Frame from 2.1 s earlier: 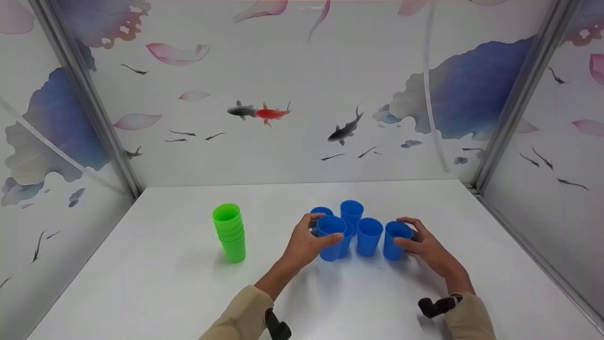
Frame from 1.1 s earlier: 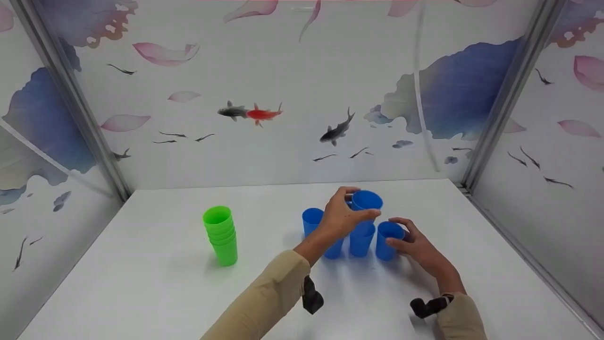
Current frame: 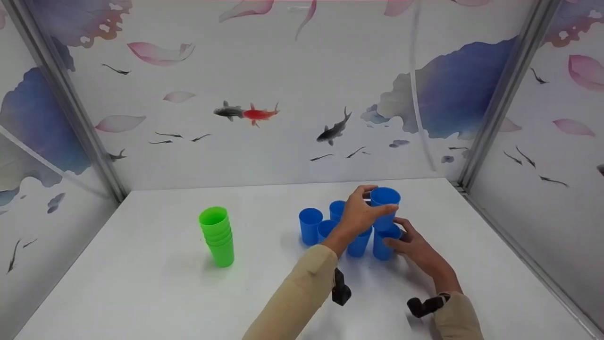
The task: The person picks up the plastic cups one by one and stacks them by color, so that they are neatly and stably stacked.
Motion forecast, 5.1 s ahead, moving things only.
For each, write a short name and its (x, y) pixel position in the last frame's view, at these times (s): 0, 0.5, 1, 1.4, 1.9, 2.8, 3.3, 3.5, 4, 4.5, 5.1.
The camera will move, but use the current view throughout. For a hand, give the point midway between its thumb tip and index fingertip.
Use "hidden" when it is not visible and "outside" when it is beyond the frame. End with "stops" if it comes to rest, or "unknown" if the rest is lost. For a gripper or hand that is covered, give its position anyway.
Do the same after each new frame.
blue plastic cup: (383, 208) (388, 213) (388, 217) (388, 229) stops
blue plastic cup: (311, 226) (311, 226) (311, 226) (311, 226) (311, 226) (311, 226) (311, 226) (311, 226) (309, 226) (301, 211) (317, 191)
left hand: (388, 195) (393, 203) (393, 209) (387, 204) (359, 194) (310, 209) (314, 216) (316, 216) (314, 218) (306, 202) (320, 181)

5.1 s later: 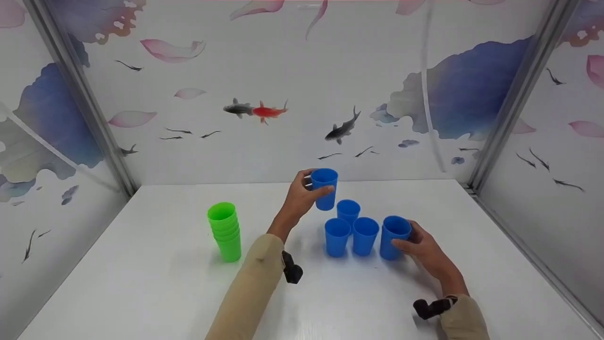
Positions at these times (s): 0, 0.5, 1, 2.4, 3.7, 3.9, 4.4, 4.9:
blue plastic cup: (325, 189) (346, 185) (371, 192) (398, 225) stops
blue plastic cup: (337, 237) (337, 237) (337, 237) (337, 237) (337, 237) (337, 237) (335, 234) (338, 222)
left hand: (328, 180) (349, 176) (374, 181) (394, 204) (342, 227) (343, 229) (341, 226) (344, 211)

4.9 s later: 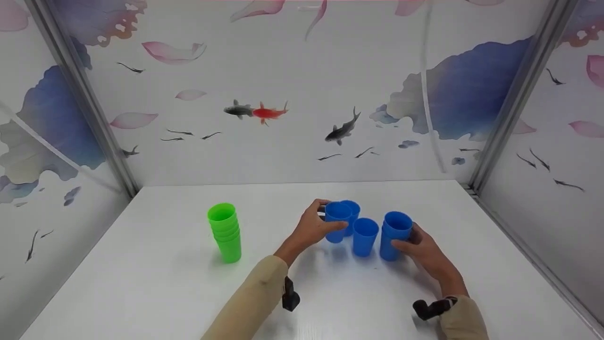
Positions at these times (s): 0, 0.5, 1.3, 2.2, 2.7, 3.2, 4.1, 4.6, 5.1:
blue plastic cup: (337, 222) (350, 205) (385, 192) (402, 204) (399, 220) stops
left hand: (344, 212) (356, 196) (391, 181) (407, 197) (400, 200) (370, 190) (347, 204) (346, 210) (348, 210)

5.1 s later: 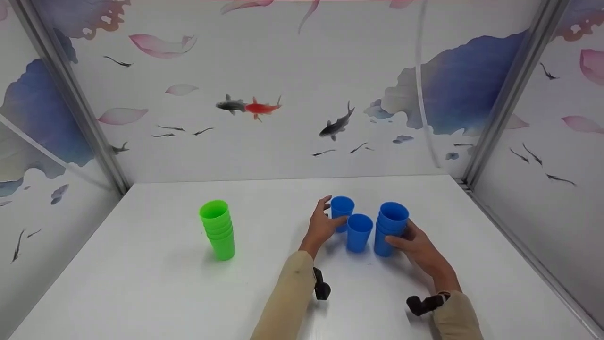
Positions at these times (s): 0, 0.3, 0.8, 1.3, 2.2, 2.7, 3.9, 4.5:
blue plastic cup: (342, 212) (340, 213) (335, 207) (333, 199) (353, 184) (377, 179) (395, 210) (395, 210)
left hand: (343, 206) (344, 205) (340, 198) (337, 189) (357, 173) (381, 168) (393, 184) (361, 190)

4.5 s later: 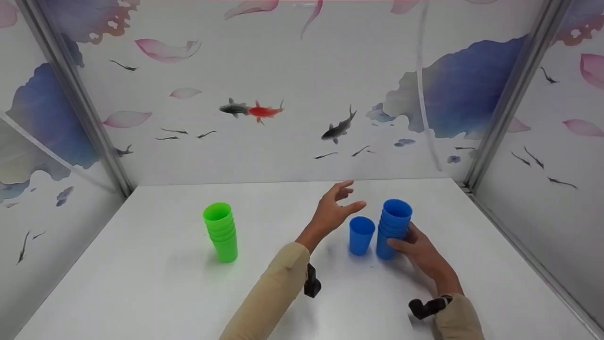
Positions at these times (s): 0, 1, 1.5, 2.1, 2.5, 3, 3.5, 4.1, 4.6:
blue plastic cup: (361, 236) (361, 236) (360, 235) (356, 233) (352, 224) (354, 205) (364, 194) (385, 187) (396, 190)
left hand: (363, 193) (361, 223) (365, 227) (362, 225) (358, 216) (357, 196) (367, 184) (389, 177) (398, 180)

